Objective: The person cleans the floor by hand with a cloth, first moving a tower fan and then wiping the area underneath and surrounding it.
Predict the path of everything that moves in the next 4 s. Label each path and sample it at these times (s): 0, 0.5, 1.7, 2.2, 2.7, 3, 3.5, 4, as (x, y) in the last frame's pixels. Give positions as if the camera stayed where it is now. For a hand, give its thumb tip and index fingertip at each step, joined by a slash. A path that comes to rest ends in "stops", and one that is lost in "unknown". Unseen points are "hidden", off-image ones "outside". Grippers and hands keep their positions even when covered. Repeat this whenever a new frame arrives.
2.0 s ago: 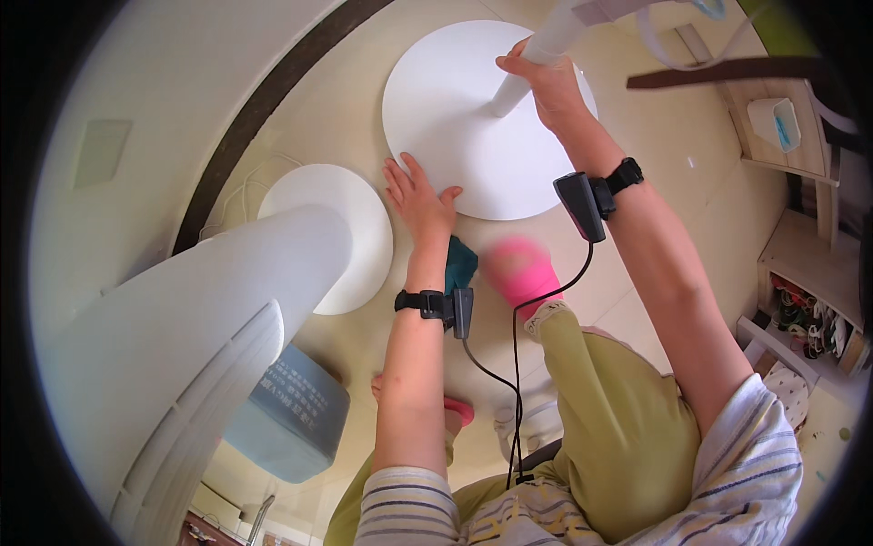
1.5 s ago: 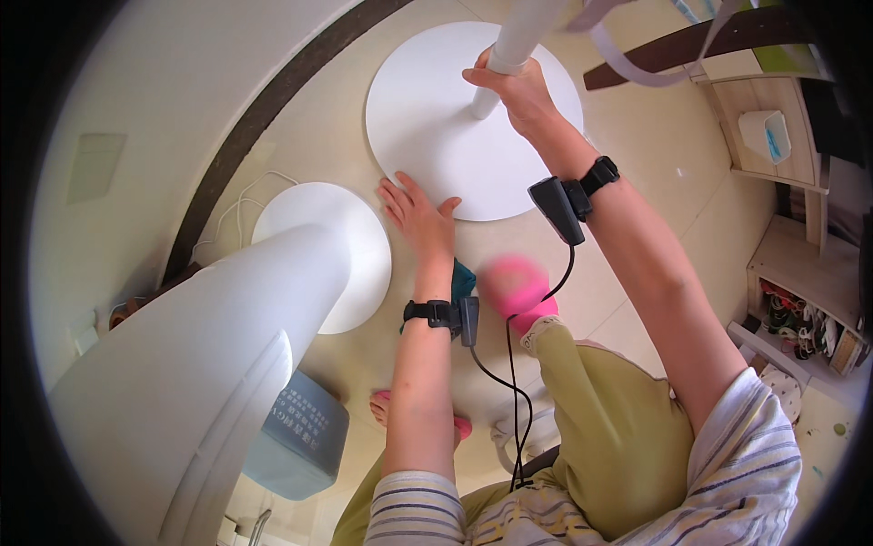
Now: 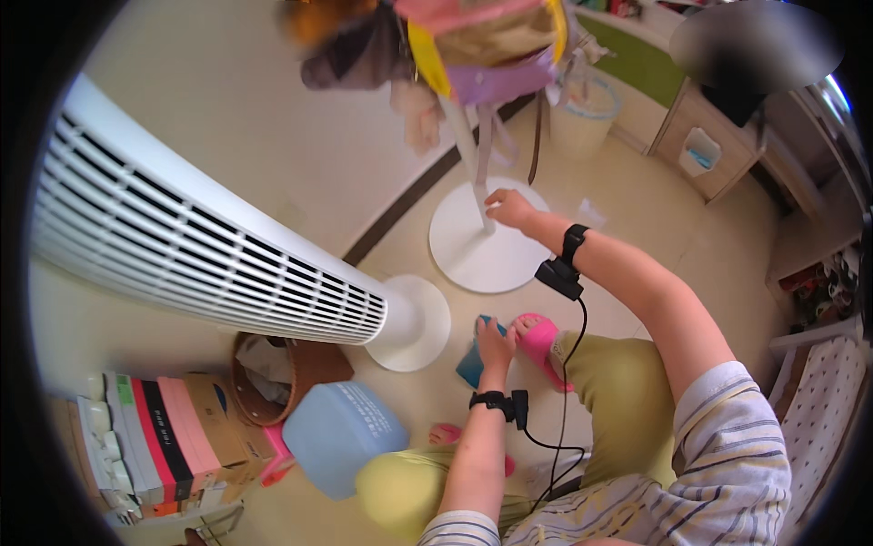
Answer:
teal cleaning cloth: (473, 359) (473, 359) (547, 356) (556, 309) (602, 299) (580, 396) (583, 389) (606, 277)
left hand: (511, 327)/(494, 318) (537, 342)/(533, 331) (545, 367)/(552, 346) (551, 322)/(556, 304) (589, 305)/(602, 290) (571, 400)/(588, 394) (571, 397)/(586, 388) (600, 290)/(603, 268)
right hand: (486, 215)/(485, 204) (507, 210)/(500, 205) (636, 349)/(639, 326) (645, 350)/(651, 324) stops

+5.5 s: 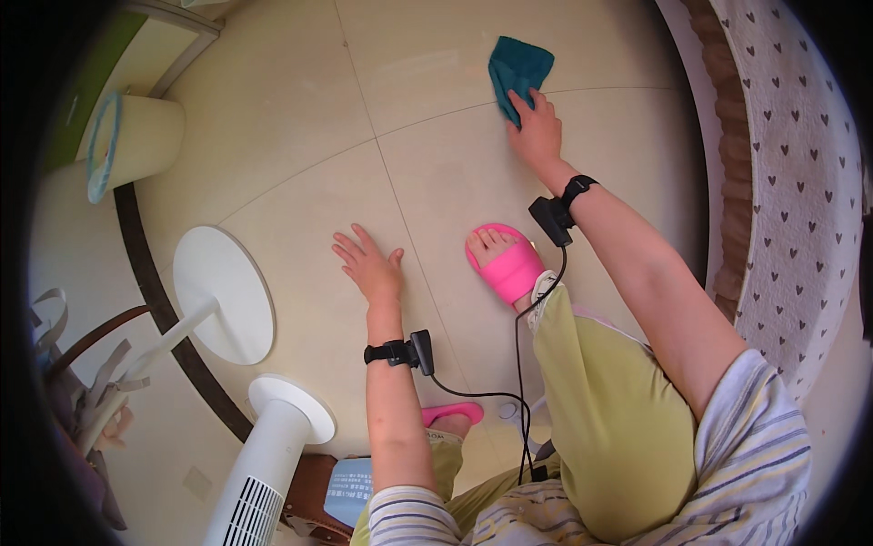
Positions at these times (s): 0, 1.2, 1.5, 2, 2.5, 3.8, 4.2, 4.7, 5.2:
teal cleaning cloth: (518, 76) (405, 162) (405, 162) (401, 135) (645, 94) outside (423, 57) (454, 137) (443, 149)
left hand: (395, 253)/(351, 227) (401, 194)/(398, 191) (392, 183)/(394, 180) (386, 187)/(358, 179) (417, 140)/(391, 122) (426, 151)/(395, 129) (430, 146)/(396, 126) (424, 139)/(392, 120) (437, 169)/(425, 155)
right hand: (518, 123)/(511, 92) outside (339, 62)/(334, 49) (425, 177)/(413, 154) (615, 119)/(626, 95) outside (477, 58)/(441, 61) (503, 163)/(470, 150) (465, 146)/(442, 127)

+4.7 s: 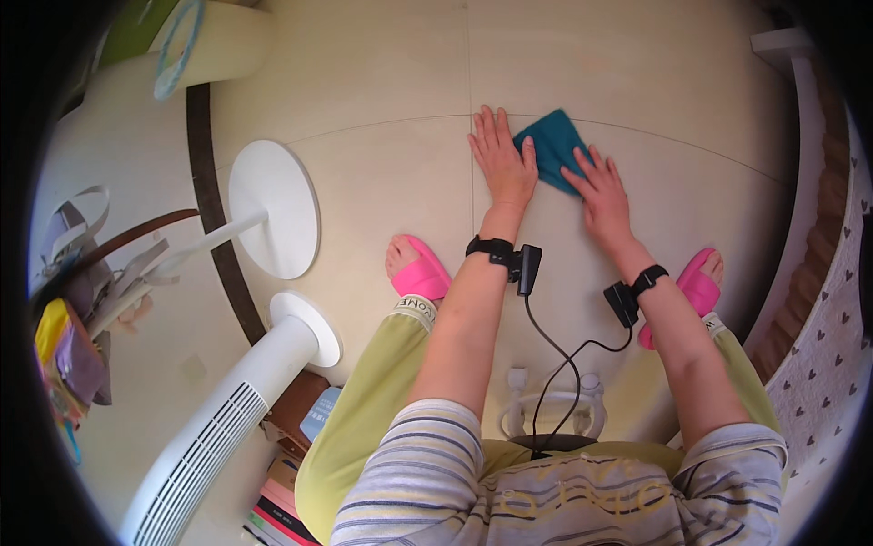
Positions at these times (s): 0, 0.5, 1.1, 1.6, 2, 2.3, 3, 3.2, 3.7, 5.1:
teal cleaning cloth: (555, 152) (541, 162) (285, 114) (490, 122) (530, 228) (469, 146) (546, 330) (541, 343) (531, 389) (377, 199)
left hand: (526, 141)/(501, 111) (529, 174)/(522, 156) (307, 110)/(279, 109) (483, 153)/(493, 132) (511, 234)/(524, 226) (469, 174)/(477, 151) (535, 329)/(539, 311) (532, 341)/(533, 315) (519, 372)/(529, 350) (393, 203)/(367, 187)
right hand: (592, 193)/(566, 169) (563, 167)/(548, 140) (560, 111)/(567, 76) (552, 104)/(558, 70) (639, 183)/(658, 159) (637, 216)/(657, 186) (605, 275)/(603, 257) (612, 296)/(606, 283) (605, 323)/(602, 310) (631, 263)/(671, 228)

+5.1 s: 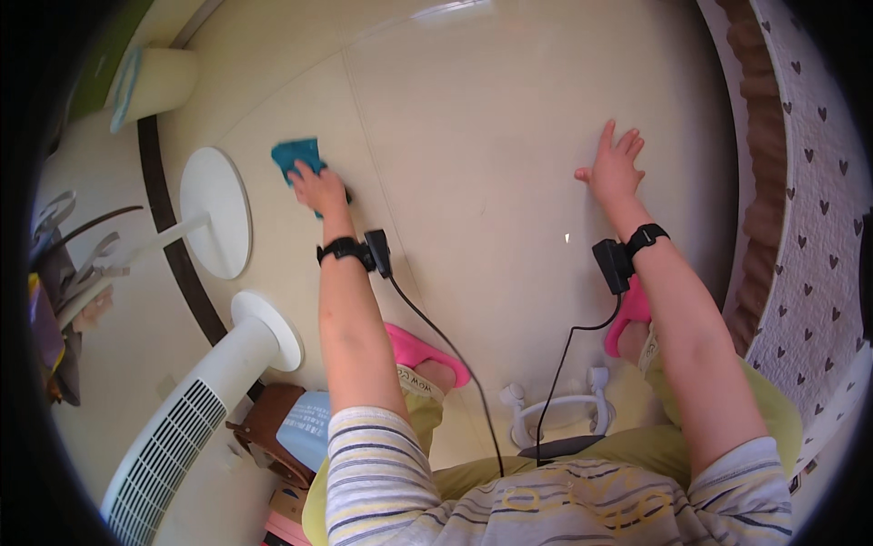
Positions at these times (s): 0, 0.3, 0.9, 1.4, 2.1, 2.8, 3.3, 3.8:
teal cleaning cloth: (303, 167) (468, 51) (451, 163) (511, 283) (499, 310) (540, 369) (510, 458) (500, 483)
left hand: (321, 170)/(295, 160) (457, 83)/(470, 55) (425, 200)/(445, 170) (487, 293)/(509, 281) (478, 326)/(493, 311) (528, 377)/(538, 362) (504, 465)/(515, 445) (461, 484)/(486, 467)
right hand: (581, 172)/(612, 121) (583, 173)/(615, 121) (583, 164)/(615, 118) (592, 151)/(618, 120) (575, 265)/(594, 242) (560, 325)/(563, 308) (521, 470)/(527, 427) (496, 509)/(511, 479)

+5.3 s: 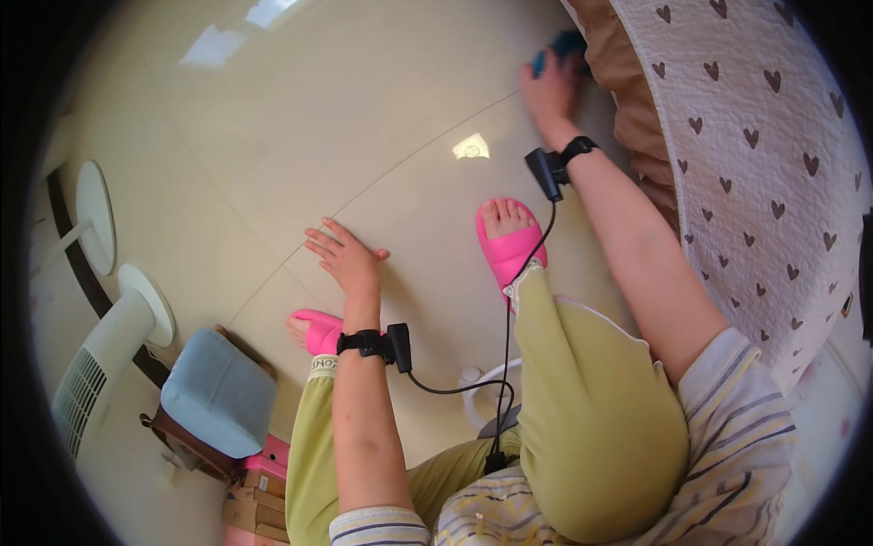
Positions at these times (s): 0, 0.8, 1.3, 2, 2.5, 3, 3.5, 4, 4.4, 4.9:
teal cleaning cloth: (559, 53) (371, 163) (384, 142) (334, 240) (341, 270) (352, 164) (336, 254) (347, 280) (359, 292) (348, 251)
left hand: (382, 254)/(323, 220) (376, 253)/(317, 221) (377, 253)/(317, 221) (358, 323)/(303, 323) stops
right hand: (526, 66)/(545, 50) (399, 195)/(368, 186) (402, 181)/(374, 160) (371, 253)/(343, 260) (370, 272)/(353, 275) (384, 187)/(357, 180) (371, 264)/(348, 266) (380, 278)/(360, 282) (387, 288)/(371, 293) (375, 247)/(360, 249)

